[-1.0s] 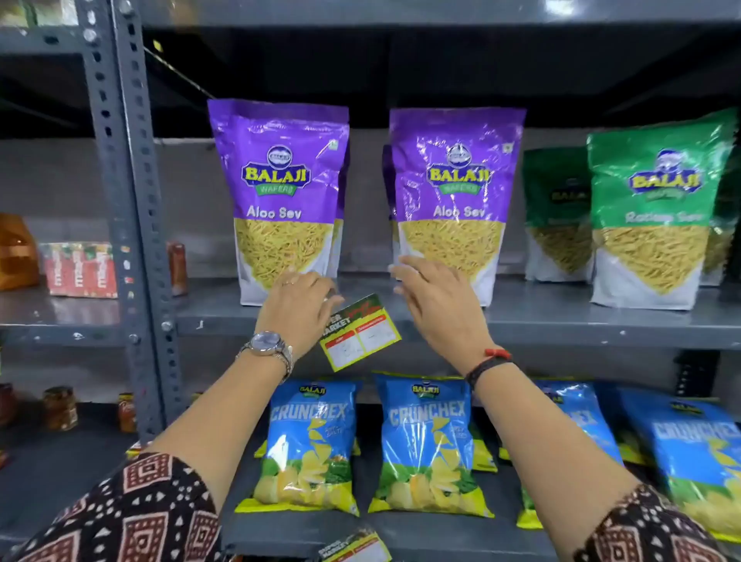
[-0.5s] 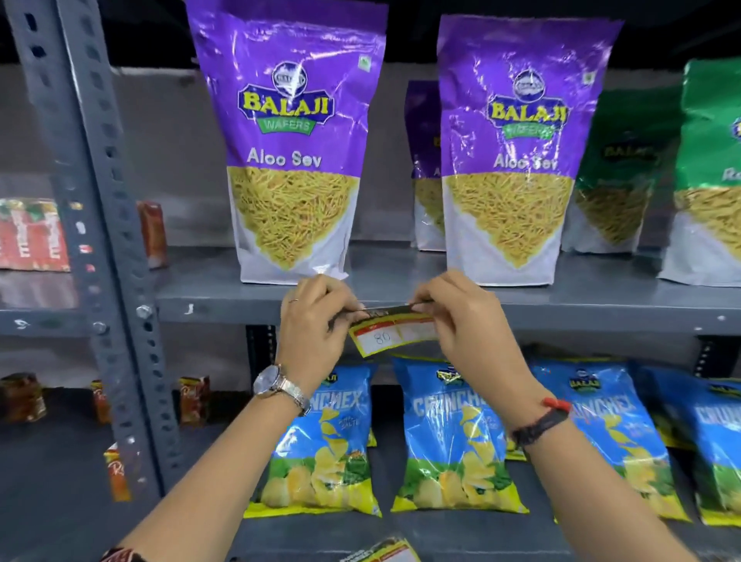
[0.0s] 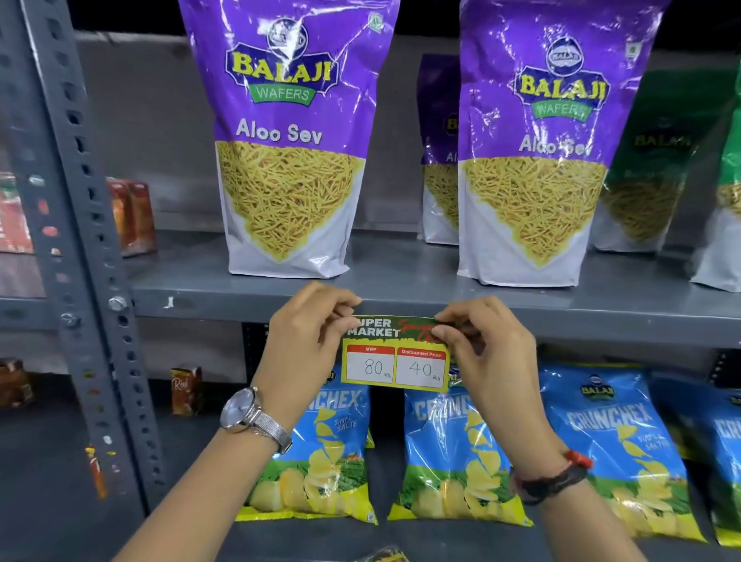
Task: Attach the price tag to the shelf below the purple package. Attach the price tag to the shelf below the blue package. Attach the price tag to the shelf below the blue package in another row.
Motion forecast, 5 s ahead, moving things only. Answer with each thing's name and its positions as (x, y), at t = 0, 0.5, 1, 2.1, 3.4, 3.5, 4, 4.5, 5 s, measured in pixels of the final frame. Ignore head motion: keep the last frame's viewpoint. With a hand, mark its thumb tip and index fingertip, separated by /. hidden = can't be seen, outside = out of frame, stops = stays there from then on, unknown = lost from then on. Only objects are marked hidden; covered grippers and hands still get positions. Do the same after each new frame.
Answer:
yellow supermarket price tag: (396, 352) (398, 342) (397, 341) (449, 316) (449, 316) (449, 316) (449, 316) hidden hidden
yellow supermarket price tag: (387, 556) (387, 556) (387, 556) outside outside outside outside outside hidden
left hand: (345, 317)/(356, 303) (351, 308)/(350, 297) (350, 300)/(340, 285) outside outside outside (360, 555)/(344, 554) (617, 552)/(580, 531) outside
right hand: (436, 326)/(434, 319) (440, 311)/(434, 312) (434, 305)/(452, 295) outside outside outside outside outside/(674, 540) outside

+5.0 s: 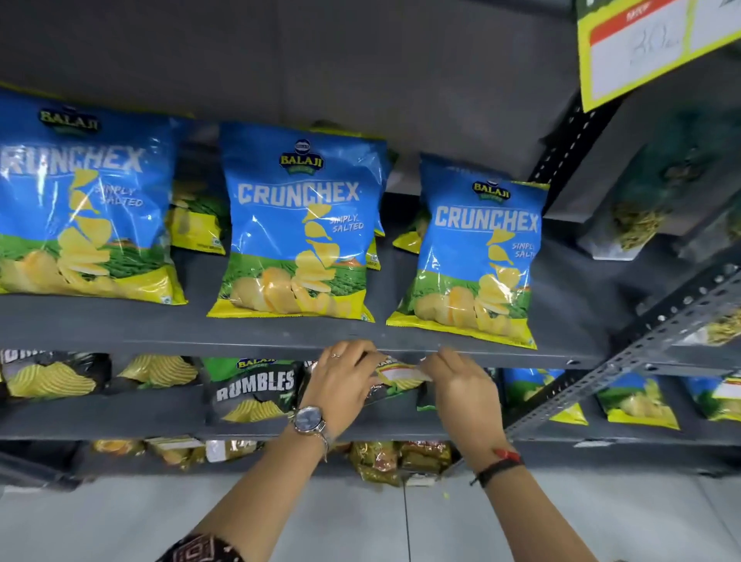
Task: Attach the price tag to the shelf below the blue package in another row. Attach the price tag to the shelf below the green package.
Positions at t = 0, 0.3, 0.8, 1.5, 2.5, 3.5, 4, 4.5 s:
yellow supermarket price tag: (399, 373) (396, 392) (396, 385) (392, 385) (396, 371) (490, 396) stops
yellow supermarket price tag: (658, 38) (658, 38) (658, 38) (658, 38) (658, 38) outside (637, 91) (651, 60)
left hand: (370, 390)/(376, 365) (362, 371)/(362, 372) (351, 381)/(371, 373) (345, 377)/(368, 371) (353, 359)/(367, 357) outside (581, 23)/outside outside
right hand: (442, 402)/(429, 379) (434, 389)/(421, 381) (441, 378)/(433, 376) (441, 378)/(431, 380) (435, 355)/(431, 351) outside (735, 37)/outside outside

